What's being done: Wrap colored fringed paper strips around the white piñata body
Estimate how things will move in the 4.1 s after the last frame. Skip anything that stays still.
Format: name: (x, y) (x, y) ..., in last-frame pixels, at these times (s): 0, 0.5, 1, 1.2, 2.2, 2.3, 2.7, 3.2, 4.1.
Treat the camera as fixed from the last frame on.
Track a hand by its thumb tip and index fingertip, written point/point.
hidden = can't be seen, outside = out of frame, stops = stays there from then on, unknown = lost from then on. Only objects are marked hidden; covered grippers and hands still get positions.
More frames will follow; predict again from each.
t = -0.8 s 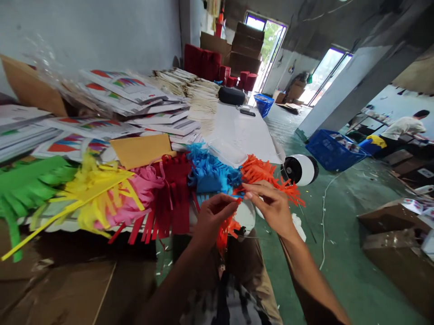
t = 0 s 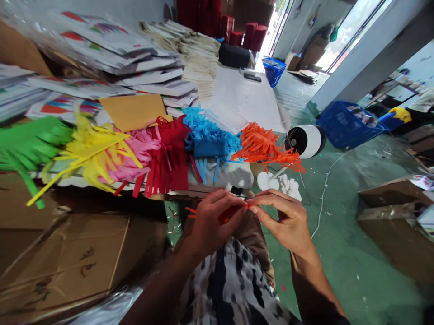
orange fringed paper tassel: (231, 212) (229, 215) (229, 218) (231, 217) (251, 209) (254, 206) (295, 155) (288, 154) (271, 144)
left hand: (246, 208)/(248, 209) (248, 212)/(248, 214) (246, 216)/(246, 219) (248, 216)/(247, 218) (253, 208)/(247, 220) (254, 204)/(247, 218) (256, 180)/(257, 184) (243, 178)/(244, 182) (218, 174)/(220, 178)
right hand: (252, 208)/(248, 205) (254, 211)/(253, 213) (251, 217)/(251, 217) (250, 216)/(251, 217) (266, 198)/(266, 205) (274, 192)/(272, 198) (330, 149)/(320, 144) (272, 162)/(265, 162) (276, 164)/(267, 163)

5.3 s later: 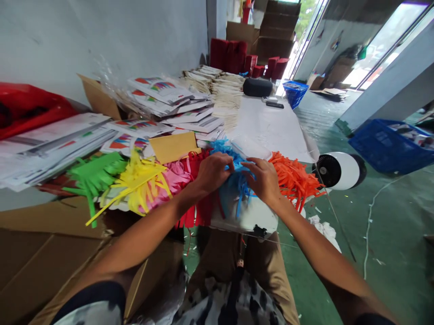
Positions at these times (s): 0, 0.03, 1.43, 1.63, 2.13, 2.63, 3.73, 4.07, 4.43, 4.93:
blue fringed paper sheet: (237, 178) (237, 177) (280, 201) (295, 247) (291, 244) (269, 221) (267, 221) (266, 221) (267, 221) (276, 221)
left hand: (230, 169)/(232, 171) (231, 167)/(233, 169) (274, 190)/(268, 186) (288, 214)/(291, 202) (269, 253)/(281, 238) (267, 241)/(272, 204) (260, 220)/(256, 222) (257, 215)/(252, 218) (257, 214)/(256, 210) (262, 229)/(275, 228)
right hand: (243, 171)/(239, 164) (243, 169)/(239, 163) (368, 203)/(317, 193) (399, 245)/(300, 196) (335, 237)/(328, 231) (286, 222)/(291, 216) (284, 222)/(286, 230) (281, 219)/(286, 224) (279, 217)/(286, 224) (295, 229)/(289, 213)

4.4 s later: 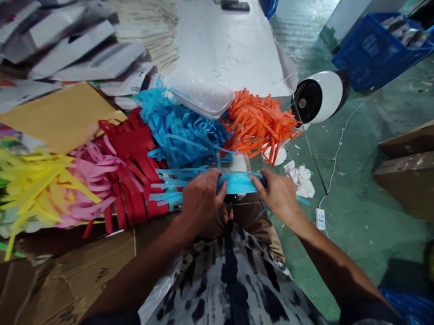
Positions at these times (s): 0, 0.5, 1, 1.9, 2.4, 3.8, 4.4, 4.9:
blue fringed paper sheet: (238, 183) (247, 183) (242, 183) (246, 192) (242, 188) (236, 190) (250, 197) (246, 195)
left hand: (224, 182)/(222, 178) (231, 196)/(245, 192) (236, 210)/(245, 199) (234, 204)/(238, 199) (227, 187)/(221, 190) (202, 193)/(215, 195) (242, 202)/(241, 201) (233, 193)/(228, 197)
right hand: (250, 177)/(260, 180) (266, 187)/(260, 171) (258, 208)/(254, 195) (264, 201)/(261, 200) (259, 186)/(263, 188) (265, 210)/(256, 201) (267, 201)/(265, 199) (263, 196)/(265, 195)

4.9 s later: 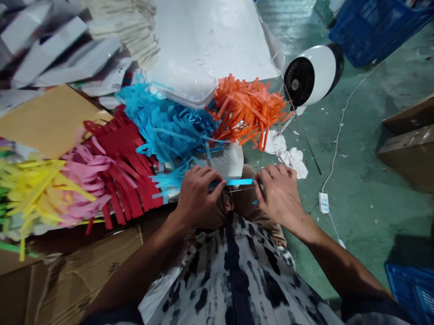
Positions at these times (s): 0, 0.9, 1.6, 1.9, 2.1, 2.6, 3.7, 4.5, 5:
blue fringed paper sheet: (238, 182) (226, 183) (239, 182) (241, 183) (242, 183) (238, 182) (237, 197) (225, 212) (217, 230)
left hand: (225, 181)/(220, 185) (201, 184)/(210, 182) (235, 182)/(232, 184) (229, 181)/(225, 182) (230, 181)/(225, 181) (230, 179)/(237, 178) (232, 206)/(238, 196) (229, 215)/(228, 215) (223, 215)/(221, 216)
right hand: (255, 181)/(257, 181) (261, 193)/(253, 184) (251, 183)/(249, 184) (257, 182)/(256, 185) (259, 182)/(259, 186) (254, 189)/(244, 184) (244, 200)/(240, 197) (238, 207)/(233, 204) (223, 208)/(222, 212)

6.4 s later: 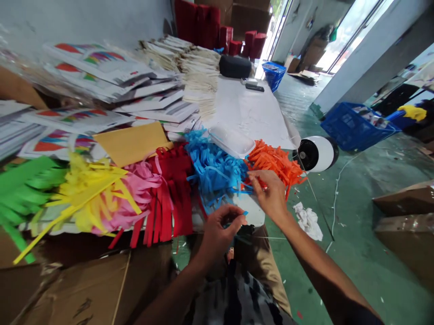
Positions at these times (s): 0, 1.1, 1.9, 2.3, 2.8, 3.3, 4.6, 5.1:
blue fringed paper sheet: (234, 219) (236, 236) (254, 269) (252, 279) (250, 294) (243, 285) (319, 169) (275, 167)
left hand: (244, 217)/(243, 217) (243, 213)/(239, 212) (253, 252)/(249, 245) (261, 279)/(260, 281) (265, 288)/(264, 286) (257, 278)/(256, 272) (244, 255)/(244, 268) (231, 250)/(232, 259)
right hand: (251, 176)/(247, 174) (235, 149)/(239, 143) (268, 266)/(260, 263) (275, 285)/(269, 284) (272, 286)/(268, 287) (266, 283)/(262, 278) (312, 198)/(308, 182) (257, 199)/(251, 193)

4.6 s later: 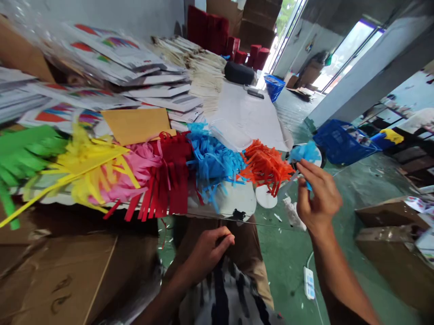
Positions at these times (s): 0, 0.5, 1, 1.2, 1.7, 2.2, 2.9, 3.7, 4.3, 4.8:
blue fringed paper sheet: (305, 157) (269, 160) (269, 160) (269, 160) (269, 160) (269, 160) (269, 160) (269, 160) (269, 160) hidden
blue fringed paper sheet: hidden hidden hidden hidden hidden hidden (212, 163) (213, 165) (215, 163) (261, 170)
left hand: (234, 236)/(232, 250) (222, 229)/(223, 239) (201, 178)/(202, 177) (203, 177)/(199, 170) (202, 171)/(198, 165) (217, 170)/(213, 174) (184, 163)/(188, 159) (197, 172)/(204, 169) (197, 167)/(207, 151) (199, 171)/(205, 168)
right hand: (298, 183)/(295, 168) (250, 187)/(245, 182) (229, 179)/(226, 177) (227, 180)/(223, 172) (288, 213)/(291, 206) (290, 208)/(292, 206) (230, 176)/(229, 177) (228, 167)/(229, 168) (236, 162)/(237, 163) (292, 183)/(292, 184)

